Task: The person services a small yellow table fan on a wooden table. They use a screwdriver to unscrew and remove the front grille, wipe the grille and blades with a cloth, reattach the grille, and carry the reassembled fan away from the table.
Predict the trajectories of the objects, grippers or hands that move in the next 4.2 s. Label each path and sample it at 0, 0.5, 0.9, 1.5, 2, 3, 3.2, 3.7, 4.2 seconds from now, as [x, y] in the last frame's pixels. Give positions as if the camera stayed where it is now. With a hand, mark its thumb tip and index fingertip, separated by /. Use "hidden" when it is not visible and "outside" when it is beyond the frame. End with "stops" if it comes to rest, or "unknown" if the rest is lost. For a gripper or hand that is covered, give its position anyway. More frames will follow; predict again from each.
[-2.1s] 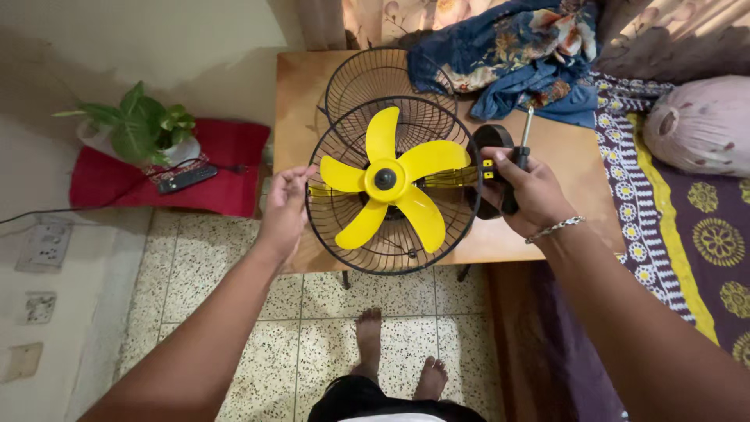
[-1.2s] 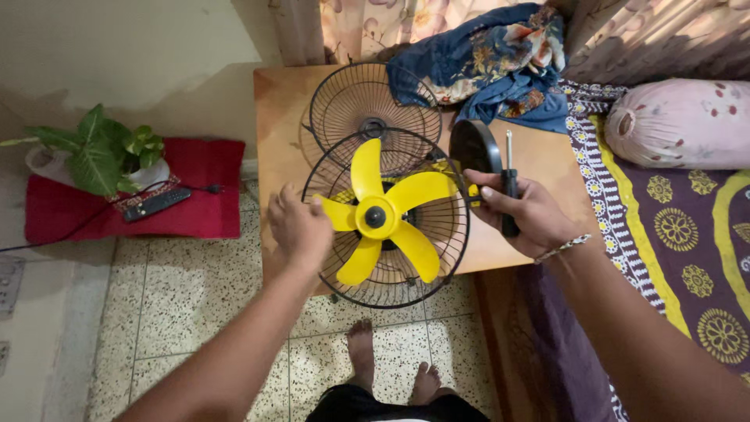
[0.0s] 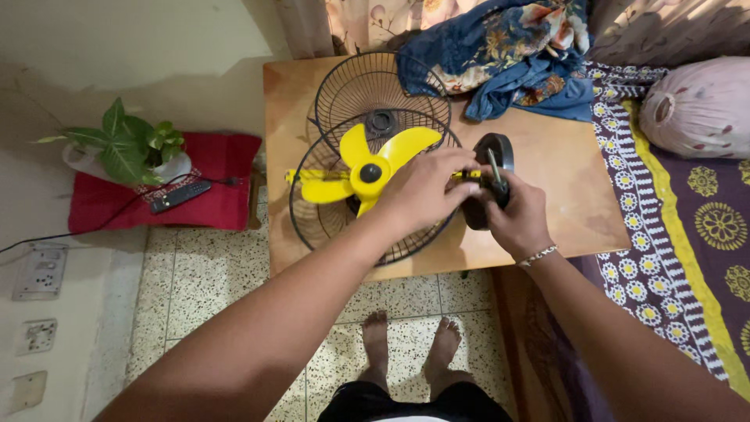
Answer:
yellow table fan: [382, 179] [389, 156] [372, 172] [371, 176] [379, 163] [337, 192] [341, 191] [353, 171] [373, 156]
black-handled screwdriver: [498, 182] [495, 162] [487, 183] [479, 171] [566, 166] [477, 157] [456, 156] [434, 150] [446, 135]
small yellow plastic clip: [480, 173] [477, 163] [462, 184] [472, 172] [481, 161] [455, 166] [427, 174] [416, 182] [437, 163]
left hand: [477, 190]/[478, 164] [443, 194]/[445, 176] [429, 211]/[427, 183] [419, 212]/[449, 177] [435, 197]/[456, 167] [384, 236]/[383, 209] [392, 221]/[389, 205] [415, 190]/[416, 162] [435, 170]/[432, 147]
right hand: [482, 193]/[483, 172] [476, 173]/[481, 166] [454, 201]/[469, 184] [465, 176]/[460, 187] [536, 159]/[547, 167] [465, 163]/[464, 165] [450, 164]/[443, 168] [438, 167]/[443, 177] [449, 151]/[459, 156]

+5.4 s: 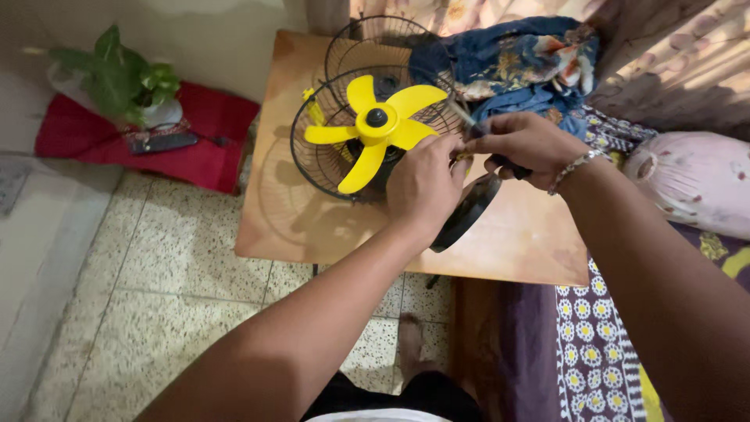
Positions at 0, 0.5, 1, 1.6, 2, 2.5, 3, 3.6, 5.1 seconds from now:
yellow table fan: [387, 135] [334, 102] [256, 98] [258, 81] [273, 68] [275, 64] [276, 68] [241, 98] [409, 109]
black-handled screwdriver: [483, 134] [426, 97] [368, 99] [373, 86] [400, 66] [402, 61] [401, 66] [406, 108] [577, 177]
small yellow plastic clip: hidden [409, 118] [342, 123] [345, 108] [367, 95] [370, 91] [373, 90] [367, 110] [541, 163]
left hand: [469, 159]/[460, 151] [408, 124]/[401, 118] [331, 136]/[330, 117] [342, 119]/[337, 101] [360, 107]/[352, 90] [361, 104]/[358, 90] [366, 106]/[365, 93] [329, 143]/[333, 120] [495, 169]/[502, 161]
right hand: [469, 145]/[473, 151] [420, 114]/[420, 120] [361, 113]/[352, 109] [364, 109]/[356, 101] [389, 87]/[384, 81] [389, 81]/[382, 76] [386, 87]/[375, 77] [375, 121]/[384, 108] [534, 172]/[561, 166]

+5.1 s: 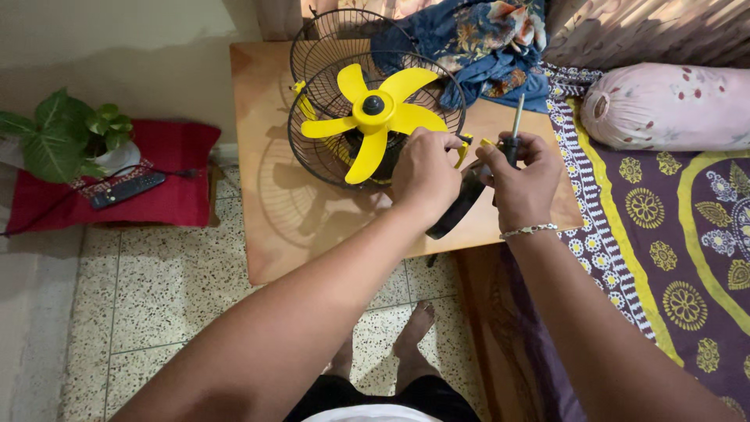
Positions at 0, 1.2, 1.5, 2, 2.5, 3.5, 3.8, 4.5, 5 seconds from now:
yellow table fan: [384, 123] [394, 113] [388, 112] [373, 115] [362, 123] [293, 98] [261, 102] [254, 118] [260, 102]
black-handled screwdriver: [512, 144] [500, 118] [495, 114] [479, 122] [471, 129] [385, 93] [360, 69] [319, 21] [308, 18]
small yellow plastic clip: [485, 143] [479, 121] [474, 117] [457, 130] [429, 126] [362, 115] [324, 126] stops
left hand: [456, 153]/[459, 145] [466, 130]/[473, 114] [465, 124]/[468, 112] [452, 129]/[455, 122] [451, 143]/[440, 142] [358, 125]/[345, 114] [337, 129]/[326, 119] [329, 139]/[319, 135] [333, 124]/[322, 120]
right hand: [483, 147]/[501, 139] [481, 130]/[483, 114] [476, 124]/[472, 113] [467, 128]/[460, 122] [460, 132]/[456, 133] [370, 105]/[366, 103] [372, 103]/[333, 84] outside outside

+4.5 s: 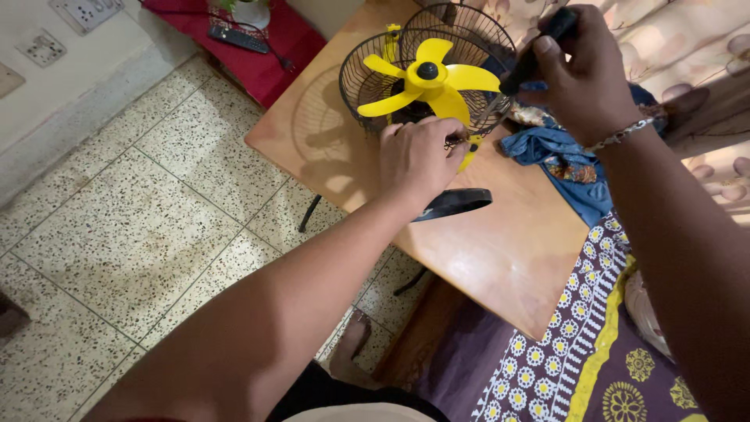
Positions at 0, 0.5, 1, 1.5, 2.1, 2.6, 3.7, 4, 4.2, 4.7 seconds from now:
yellow table fan: [431, 95] [443, 88] [440, 79] [421, 68] [402, 60] [390, 55] [397, 57] [393, 58] stops
black-handled screwdriver: [525, 68] [521, 61] [503, 51] [480, 47] [467, 36] [454, 30] [454, 25] [460, 41] [454, 32] [453, 31]
left hand: [465, 145]/[460, 138] [475, 138]/[470, 130] [474, 130]/[468, 125] [456, 122]/[451, 116] [438, 116]/[435, 111] [425, 113]/[423, 102] [431, 110]/[430, 101] [428, 111]/[425, 102] [426, 114]/[422, 104] [426, 120]/[420, 110]
right hand: [540, 44]/[547, 22] [529, 42]/[542, 17] [480, 27]/outside outside outside [440, 1]/outside [453, 3]/outside [442, 5]/outside outside outside

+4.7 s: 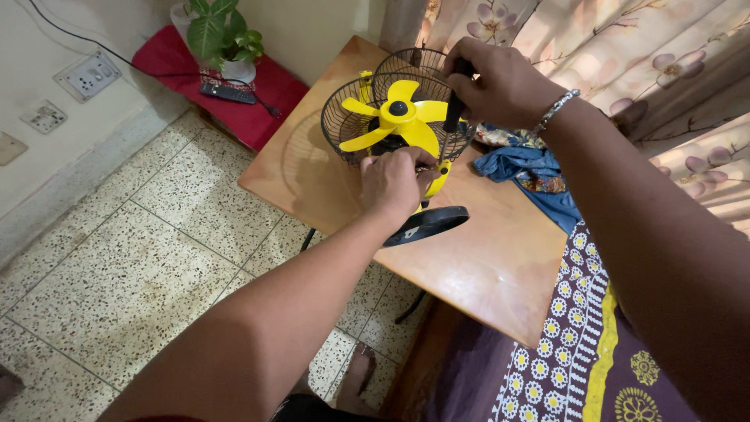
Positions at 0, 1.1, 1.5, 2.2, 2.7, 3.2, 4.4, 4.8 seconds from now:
yellow table fan: [403, 130] [383, 118] [389, 126] [381, 138] [376, 142] [375, 141] [379, 129] [371, 127]
black-handled screwdriver: [455, 108] [441, 90] [445, 112] [441, 124] [417, 135] [429, 136] [434, 107] [415, 111]
left hand: [437, 174]/[430, 166] [420, 164]/[414, 156] [422, 177]/[419, 168] [415, 194]/[410, 183] [409, 198]/[401, 190] [408, 197]/[402, 187] [414, 174]/[408, 160] [417, 158]/[409, 152]
right hand: [454, 82]/[453, 73] [452, 71]/[428, 41] [458, 83]/[446, 91] [418, 113]/[444, 80] [431, 129]/[399, 87] [408, 119]/[441, 86] [410, 114]/[438, 73] [413, 101]/[415, 75]

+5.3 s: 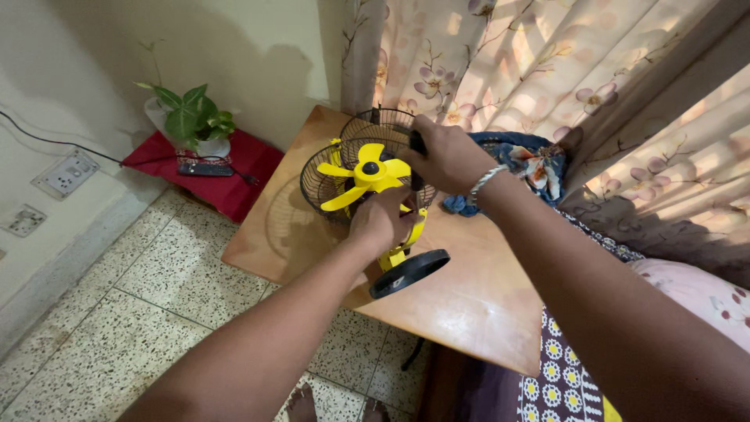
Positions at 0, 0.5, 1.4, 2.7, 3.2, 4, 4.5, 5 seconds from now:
yellow table fan: [377, 186] [379, 187] [396, 187] [402, 185] [392, 189] [356, 204] [391, 179] [398, 182]
black-handled screwdriver: [417, 158] [450, 177] [450, 180] [553, 129] [469, 254] [456, 193] [471, 255] [473, 218]
tiny screw: hidden hidden hidden hidden [454, 250] hidden hidden [433, 211]
left hand: [419, 213]/[413, 197] [422, 223]/[415, 212] [441, 219]/[433, 213] [437, 218]/[436, 204] [419, 229]/[418, 218] [414, 227]/[409, 211] [417, 213]/[417, 202] [425, 220]/[426, 208]
right hand: [401, 156]/[416, 136] [458, 175]/[454, 159] [447, 171]/[458, 153] [532, 131]/[542, 120] [455, 250]/[456, 244] [452, 194]/[453, 188] [447, 230]/[449, 232] [441, 205]/[443, 202]

